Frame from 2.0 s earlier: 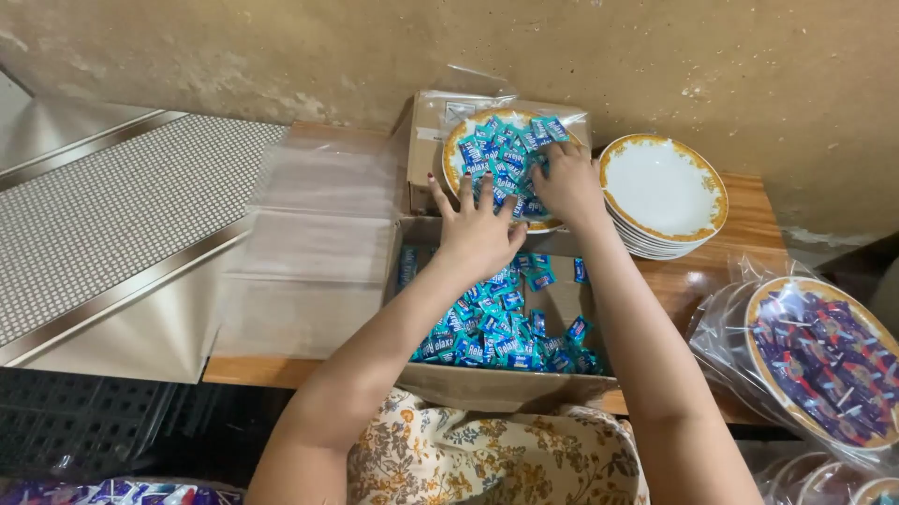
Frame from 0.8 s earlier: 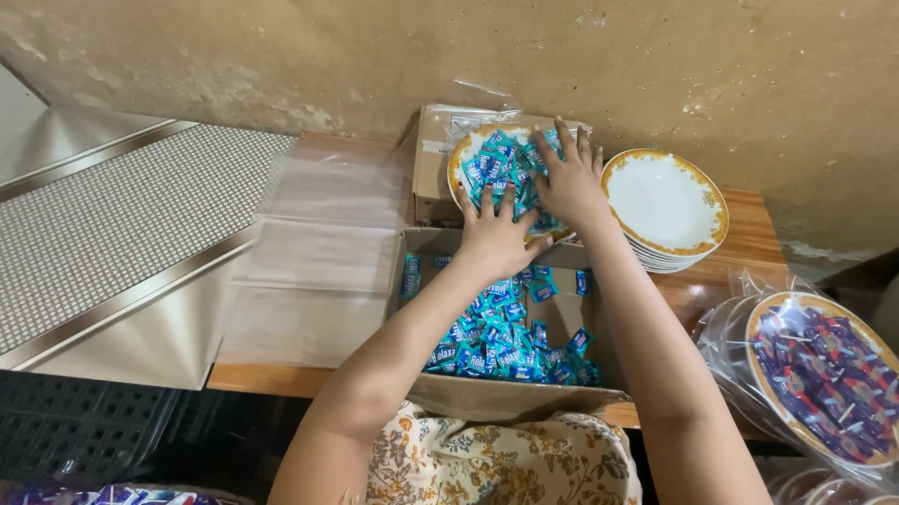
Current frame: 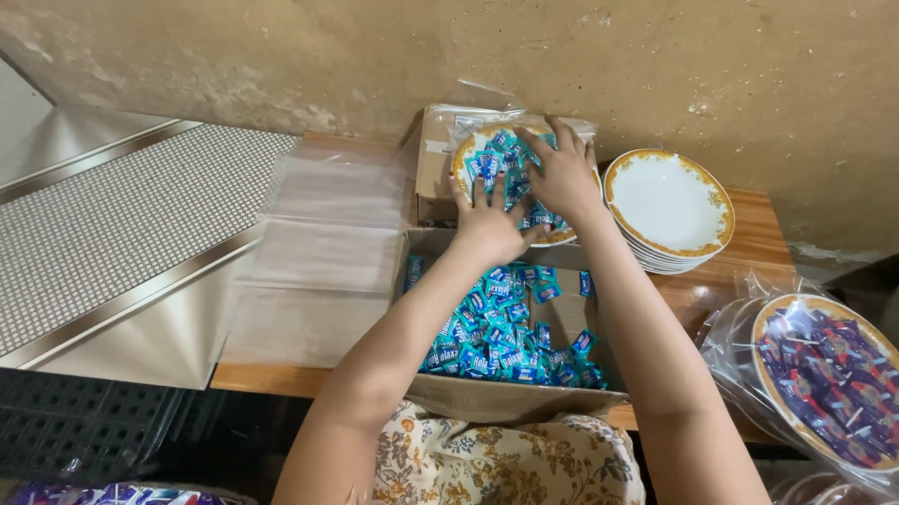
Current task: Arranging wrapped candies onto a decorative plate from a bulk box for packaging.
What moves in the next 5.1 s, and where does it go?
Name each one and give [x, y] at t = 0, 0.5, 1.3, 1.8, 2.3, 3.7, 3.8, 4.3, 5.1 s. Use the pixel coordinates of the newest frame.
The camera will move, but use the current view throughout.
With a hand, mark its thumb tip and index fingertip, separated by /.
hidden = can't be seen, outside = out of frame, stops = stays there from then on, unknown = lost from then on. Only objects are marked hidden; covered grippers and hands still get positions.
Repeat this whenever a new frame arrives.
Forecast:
teal wrapped candy: hidden hidden hidden hidden [476, 327] [511, 210] [506, 208] hidden hidden
teal wrapped candy: hidden hidden hidden hidden [517, 326] [547, 297] [549, 294] [583, 262] hidden
left hand: [551, 225]/[528, 199] [530, 230]/[513, 213] [483, 230]/[483, 225] [465, 376]/[450, 338] [474, 341]/[488, 321] [521, 231]/[530, 225] [511, 231]/[519, 226] [508, 245]/[508, 233] [469, 338]/[462, 304]
right hand: [528, 165]/[518, 132] [556, 198]/[556, 170] [583, 225]/[578, 212] [508, 382]/[527, 342] [508, 345]/[513, 312] [534, 313]/[540, 323] [536, 309]/[543, 319] [570, 273]/[573, 262] [527, 336]/[540, 311]

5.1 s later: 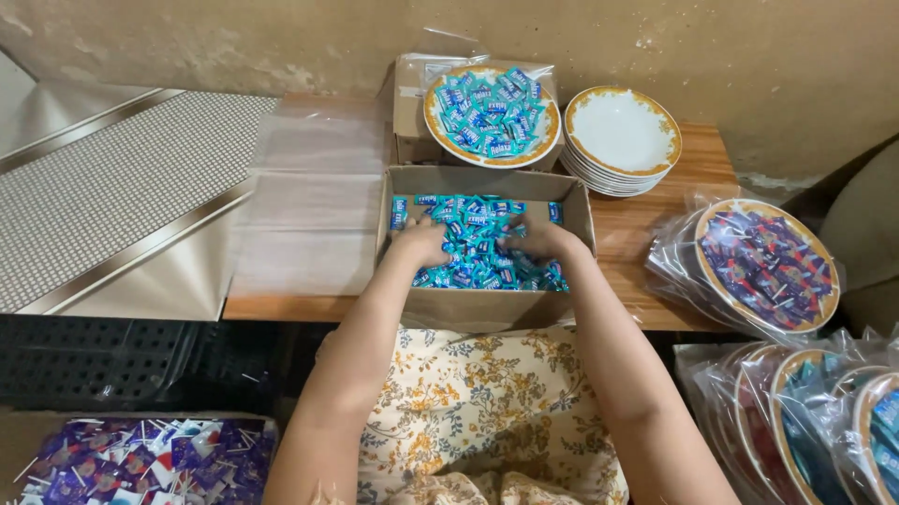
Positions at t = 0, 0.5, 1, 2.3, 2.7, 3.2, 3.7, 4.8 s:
teal wrapped candy: hidden [466, 230] [456, 201] [468, 152] hidden hidden hidden hidden
teal wrapped candy: hidden [501, 227] [512, 205] [531, 179] [523, 184] hidden hidden hidden
teal wrapped candy: hidden hidden hidden hidden hidden hidden [458, 238] [461, 152]
left hand: [452, 257]/[444, 231] [458, 236]/[462, 220] [452, 206]/[452, 199] [468, 163]/[475, 152] [468, 181]/[466, 154] [450, 204]/[440, 176] [462, 264]/[460, 234] [454, 144]/[454, 135]
right hand: [501, 243]/[512, 226] [489, 243]/[493, 218] [495, 219]/[503, 221] [525, 181]/[518, 161] [534, 172]/[520, 171] [539, 161]/[546, 147] [479, 258]/[481, 233] [507, 201]/[511, 200]

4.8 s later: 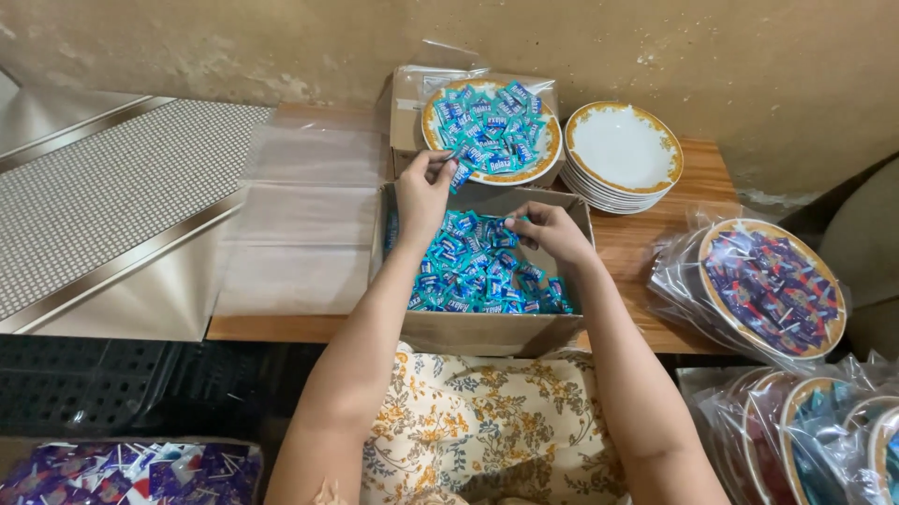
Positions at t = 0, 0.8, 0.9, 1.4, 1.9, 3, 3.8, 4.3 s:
small bunch of teal wrapped candies: [511, 222] [513, 193] [504, 195] hidden hidden hidden hidden hidden
small bunch of teal wrapped candies: hidden hidden hidden hidden hidden [444, 220] [433, 177] [440, 156]
small bunch of teal wrapped candies: hidden hidden hidden hidden hidden [513, 231] [522, 195] [532, 176]
left hand: [452, 164]/[453, 155] [497, 198]/[501, 168] [493, 200]/[501, 184] [463, 176]/[465, 143] [440, 242]/[431, 222] [445, 242]/[464, 219] [434, 175]/[432, 170] [434, 156]/[444, 159]
right hand: [507, 224]/[511, 223] [514, 190]/[518, 190] [508, 191]/[512, 191] [523, 175]/[531, 142] [511, 250]/[517, 236] [507, 245]/[500, 223] [530, 200]/[529, 187] [542, 172]/[542, 170]

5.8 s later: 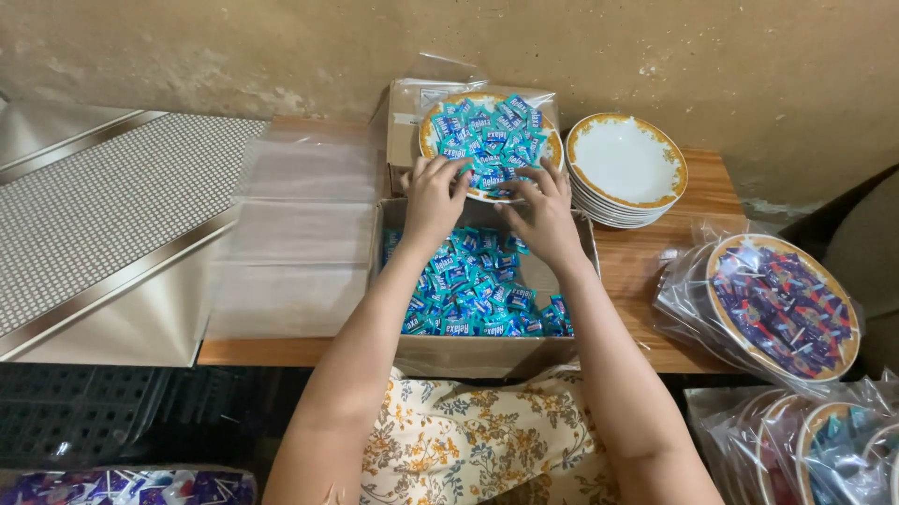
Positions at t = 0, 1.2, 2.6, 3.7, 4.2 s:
teal wrapped candy: hidden hidden [449, 241] [479, 210] [488, 183]
teal wrapped candy: hidden hidden [496, 259] [519, 232] [514, 218]
left hand: [471, 173]/[474, 164] [489, 195]/[483, 189] [447, 249]/[453, 233] [472, 208]/[470, 198] [488, 187]/[490, 182]
right hand: [498, 207]/[500, 188] [507, 195]/[503, 182] [483, 277]/[481, 262] [517, 237]/[517, 236] [515, 230]/[517, 203]

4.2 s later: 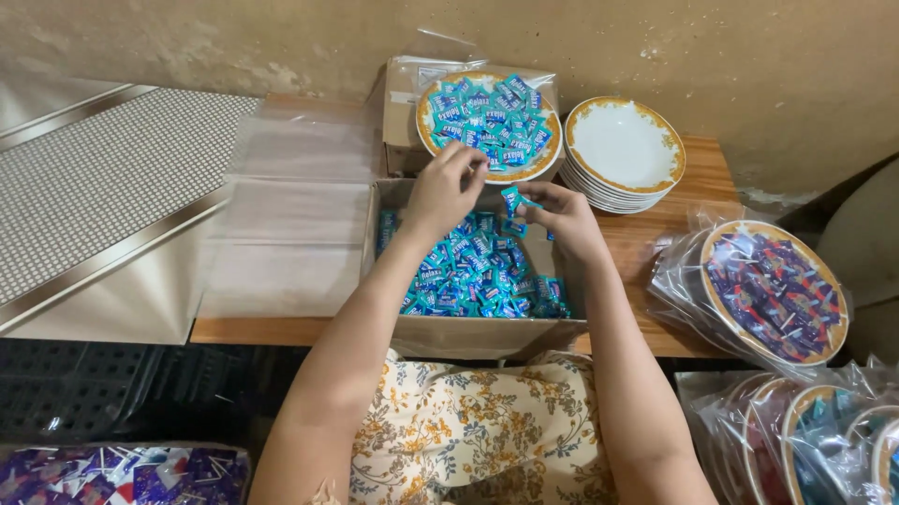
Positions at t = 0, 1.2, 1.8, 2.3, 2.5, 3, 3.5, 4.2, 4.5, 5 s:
teal wrapped candy: hidden hidden hidden [453, 231] [456, 209] [470, 152] hidden hidden hidden hidden
teal wrapped candy: hidden hidden hidden [485, 264] [486, 262] [500, 194] [534, 172] hidden hidden hidden
small bunch of teal wrapped candies: hidden hidden hidden hidden hidden hidden hidden hidden [447, 234] [459, 185]
small bunch of teal wrapped candies: hidden hidden hidden hidden hidden hidden hidden hidden [500, 246] [512, 227]
left hand: [489, 168]/[490, 163] [429, 221]/[427, 200] [420, 266]/[417, 255] [441, 239]/[446, 234] [458, 208]/[461, 193] [457, 172]/[477, 160] [448, 183]/[458, 182] [446, 275]/[451, 255] [449, 255]/[454, 233] [462, 194]/[460, 171]
right hand: [515, 212]/[517, 185] [503, 255]/[510, 239] [494, 277]/[490, 270] [483, 294]/[478, 270] [481, 281]/[479, 269] [505, 206]/[510, 196] [534, 174]/[540, 169] [469, 277]/[462, 253] [481, 269]/[488, 264] [493, 246]/[504, 246]

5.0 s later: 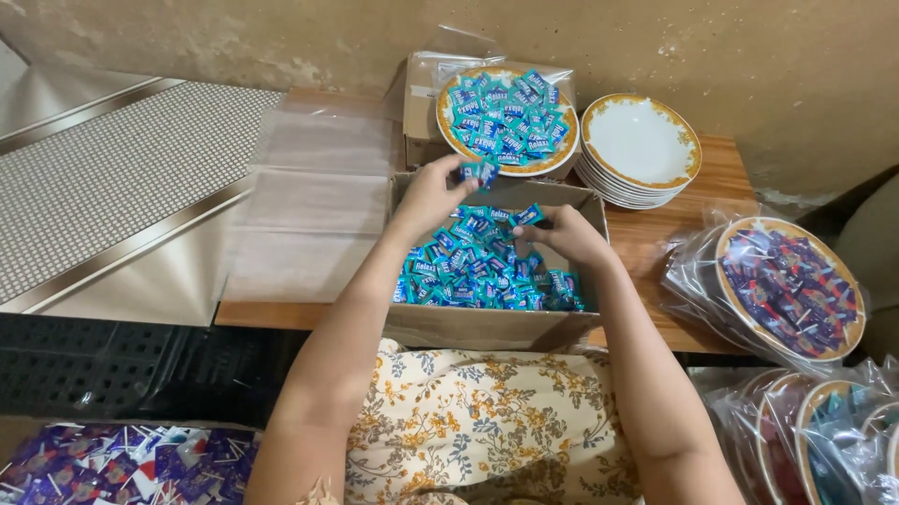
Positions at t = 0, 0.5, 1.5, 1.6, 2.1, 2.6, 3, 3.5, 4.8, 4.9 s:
small bunch of teal wrapped candies: [478, 174] [495, 137] hidden hidden hidden hidden hidden hidden hidden hidden
small bunch of teal wrapped candies: [528, 216] [547, 200] [558, 154] [578, 139] [605, 141] hidden hidden hidden hidden hidden
teal wrapped candy: hidden hidden hidden hidden hidden hidden hidden [485, 244] [551, 155] [555, 148]
left hand: [480, 183]/[479, 161] [502, 146]/[498, 133] [468, 144]/[462, 123] [460, 149]/[455, 123] [437, 167]/[435, 145] [433, 172]/[435, 155] [437, 230]/[436, 222] [450, 254]/[456, 250] [453, 179]/[469, 152] [446, 182]/[463, 152]
right hand: [509, 234]/[520, 235] [536, 205]/[541, 207] [548, 155]/[545, 138] [570, 141]/[567, 133] [594, 146]/[569, 124] [534, 163]/[527, 138] [514, 213]/[499, 214] [478, 259]/[478, 252] [557, 156]/[562, 135] [555, 146]/[577, 125]

